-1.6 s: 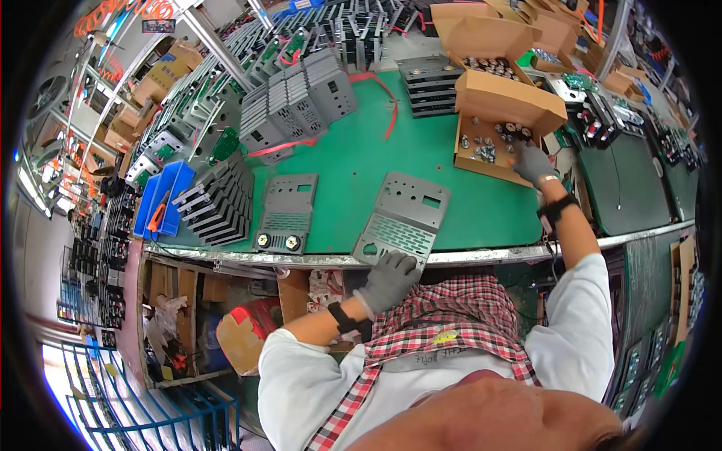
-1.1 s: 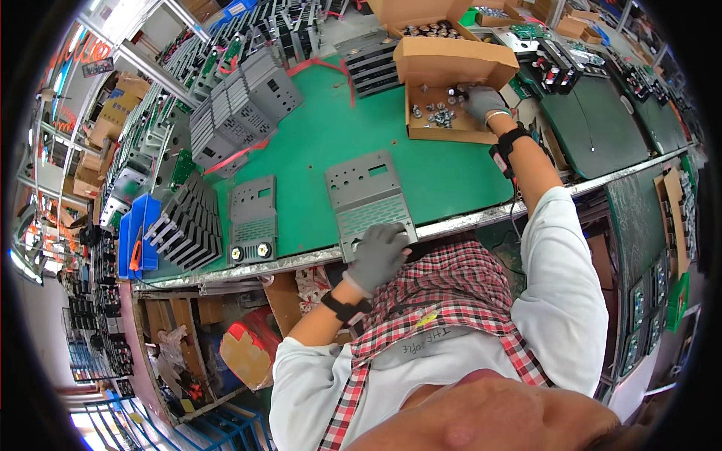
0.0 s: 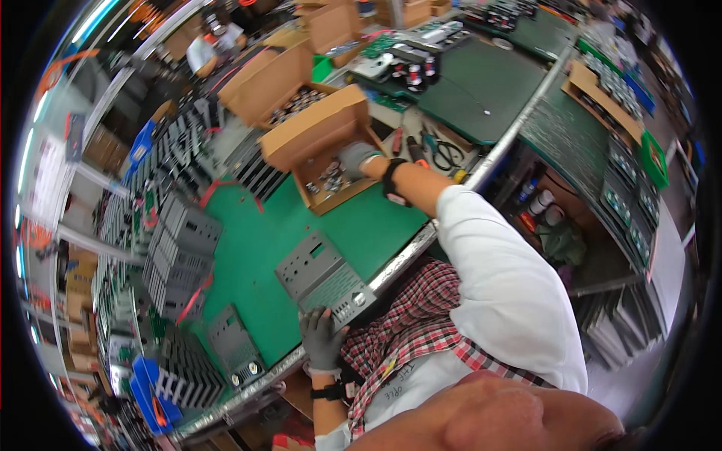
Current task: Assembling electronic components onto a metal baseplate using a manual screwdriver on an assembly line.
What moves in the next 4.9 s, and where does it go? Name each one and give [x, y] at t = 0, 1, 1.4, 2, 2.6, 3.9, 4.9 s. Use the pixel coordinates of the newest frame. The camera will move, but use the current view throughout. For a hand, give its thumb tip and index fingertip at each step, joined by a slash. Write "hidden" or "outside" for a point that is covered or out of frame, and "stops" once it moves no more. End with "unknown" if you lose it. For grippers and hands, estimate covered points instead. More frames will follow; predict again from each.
grey perforated metal baseplate: [324, 281] [302, 302] [302, 302] [302, 302] [308, 304] [322, 296] [326, 287]
black round terminal with brass nut: hidden [323, 267] [319, 292] [328, 317] [335, 324] hidden [337, 329]
left hand: [347, 329]/[329, 313] [320, 296]/[303, 285] [329, 298]/[317, 295] [311, 324]/[330, 313] [322, 323]/[337, 310] [332, 338]/[340, 323] [324, 337]/[336, 316]
right hand: [347, 170]/[345, 162] [340, 261]/[314, 256] [328, 289]/[319, 277] [339, 281]/[332, 267] [344, 319]/[321, 315] [346, 333]/[328, 336] [345, 326]/[334, 324]

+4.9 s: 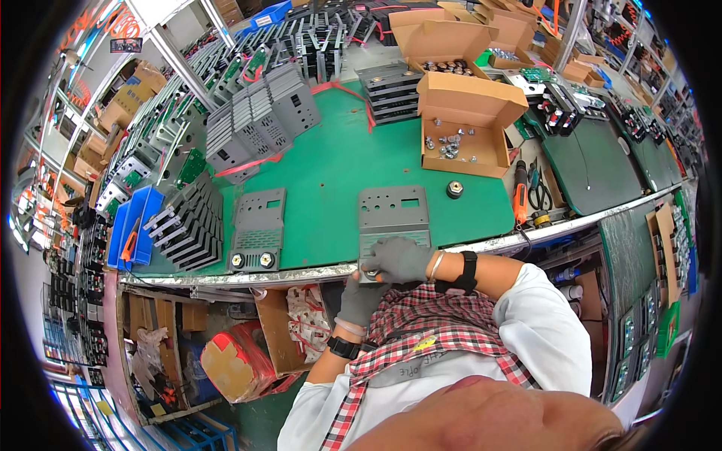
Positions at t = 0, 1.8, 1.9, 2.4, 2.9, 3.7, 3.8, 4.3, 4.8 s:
grey perforated metal baseplate: [394, 230] [395, 228] [395, 228] [397, 228] [381, 222] [379, 214] stops
black round terminal with brass nut: [370, 274] [377, 268] [378, 270] [377, 269] [358, 252] [352, 252] stops
black round terminal with brass nut: [455, 189] [455, 189] [455, 189] [455, 189] [454, 196] [399, 227] [397, 233] [376, 266] hidden
left hand: [355, 273]/[374, 262] [380, 274]/[387, 264] [379, 275]/[388, 264] [361, 270]/[382, 262] [344, 248]/[356, 255] [396, 234]/[392, 226] [385, 236]/[392, 231] [361, 269]/[378, 268] [360, 258]/[374, 255]
right hand: [382, 275]/[371, 268] [387, 266]/[390, 256] [386, 274]/[379, 259] [384, 267]/[387, 257] [452, 204]/[451, 186] [397, 235]/[399, 213] [392, 244]/[398, 225] [385, 253]/[381, 238] [379, 275]/[371, 265]

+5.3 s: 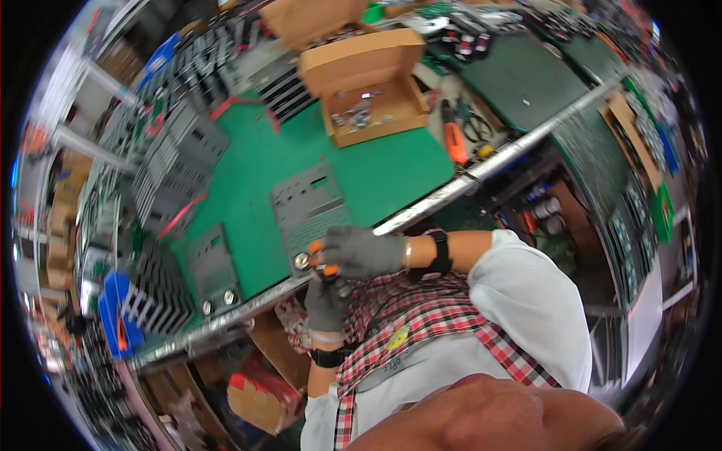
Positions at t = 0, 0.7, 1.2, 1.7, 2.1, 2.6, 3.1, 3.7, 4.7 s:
grey perforated metal baseplate: [312, 216] [325, 234] [326, 221] [326, 220] [328, 217] [329, 215] [331, 221] [311, 236] [211, 268]
black round terminal with brass nut: [301, 260] [308, 270] [310, 260] [314, 258] [314, 255] [314, 254] [311, 260] [284, 276] [204, 305]
black round terminal with brass nut: hidden [345, 268] [348, 262] [350, 261] [353, 258] [352, 252] [350, 259] [323, 273] [227, 288]
left hand: [312, 274]/[327, 262] [351, 265]/[359, 263] [346, 261]/[355, 246] [348, 258]/[359, 243] [346, 253]/[359, 240] [345, 251]/[360, 238] [346, 257]/[361, 240] [332, 265]/[335, 255] [220, 296]/[232, 293]
right hand: [335, 273]/[314, 263] [331, 244]/[319, 244] [348, 242]/[331, 242] [365, 252]/[350, 254] [363, 247]/[354, 247] [361, 231]/[361, 226] [365, 243]/[361, 234] [373, 211]/[360, 202] [384, 182]/[375, 174]

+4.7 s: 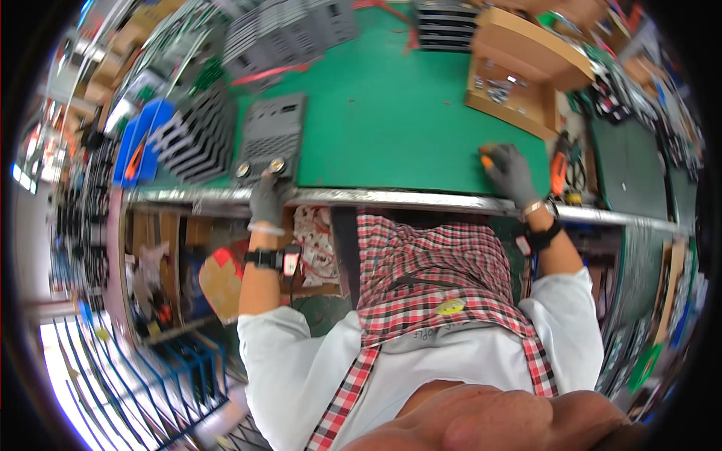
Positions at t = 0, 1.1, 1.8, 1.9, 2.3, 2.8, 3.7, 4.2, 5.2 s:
cardboard box with loose screws: [522, 77] [532, 88] [628, 65] [624, 48] [595, 9] outside [579, 8] stops
cardboard box full of round terminals: [514, 4] [514, 4] [514, 4] [514, 4] [514, 4] [514, 4] [516, 11] [539, 101] [518, 104]
left hand: [264, 170]/[277, 173] [369, 177]/[362, 158] [372, 172]/[370, 155] [371, 175]/[369, 158] [364, 192]/[356, 180] [358, 198]/[352, 184] [367, 185]/[363, 168] [371, 169]/[369, 152] [319, 37]/[316, 41]
right hand: [488, 163]/[485, 151] [558, 127]/[551, 124] [643, 91]/[639, 91] [638, 67]/[630, 71] [604, 30]/[623, 49] [585, 34]/[600, 32] [558, 45]/[560, 48] [576, 147]/[574, 146] [518, 125]/[512, 104]

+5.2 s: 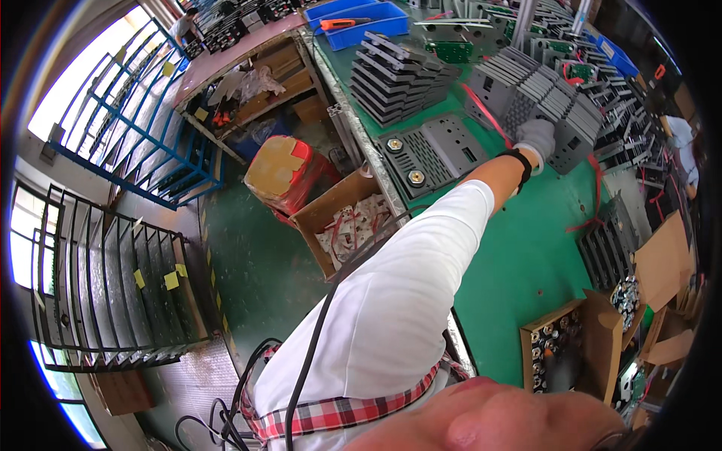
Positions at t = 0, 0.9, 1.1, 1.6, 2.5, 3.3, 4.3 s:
grey perforated metal baseplate: [555, 141] [530, 267] [490, 296] [497, 287] [481, 282] [487, 291] [487, 291]
black round terminal with brass nut: hidden hidden hidden hidden [530, 353] [489, 341] [467, 326]
left hand: [544, 139]/[539, 137] [476, 310]/[477, 305] [449, 325]/[451, 318] [447, 319]/[467, 305] [468, 325]/[476, 322] [469, 356]/[475, 342] [470, 308]/[474, 325]
right hand: [550, 353]/[565, 340] [566, 343]/[579, 338] [571, 348]/[579, 345] [549, 351]/[558, 346] [523, 360]/[559, 339] [497, 340]/[499, 333] [473, 340]/[482, 323]

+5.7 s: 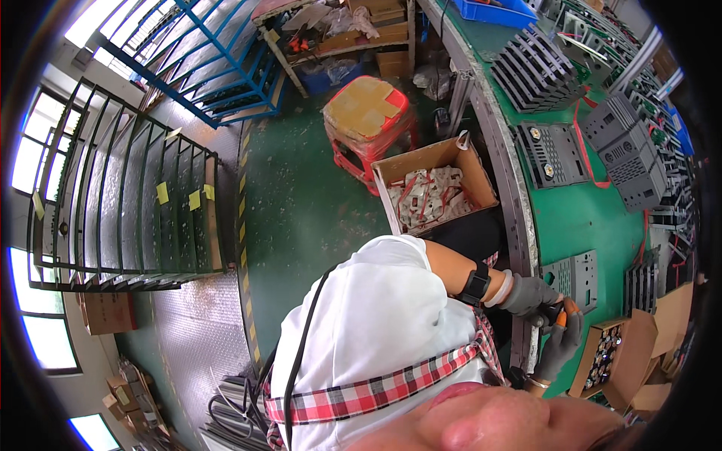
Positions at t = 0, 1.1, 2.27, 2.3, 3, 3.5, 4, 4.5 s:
grey perforated metal baseplate: [566, 286] [566, 286] [563, 296] [563, 295] [562, 298] [564, 299] [565, 299] [560, 308]
black round terminal with brass nut: [553, 311] [516, 294] [537, 294] [537, 294] [537, 297] stops
left hand: [559, 304]/[553, 318] [515, 299]/[521, 288] [527, 304]/[536, 293] [522, 311]/[535, 292] [535, 292]/[537, 296] [537, 295]/[534, 301] [540, 285]/[531, 304] [542, 286]/[537, 303]
right hand: [562, 318]/[569, 301] [557, 309]/[556, 290] [541, 310]/[544, 292] [540, 309]/[543, 292] [542, 302]/[546, 299] [547, 316]/[553, 309] [544, 309]/[550, 301] [597, 366]/[603, 365]

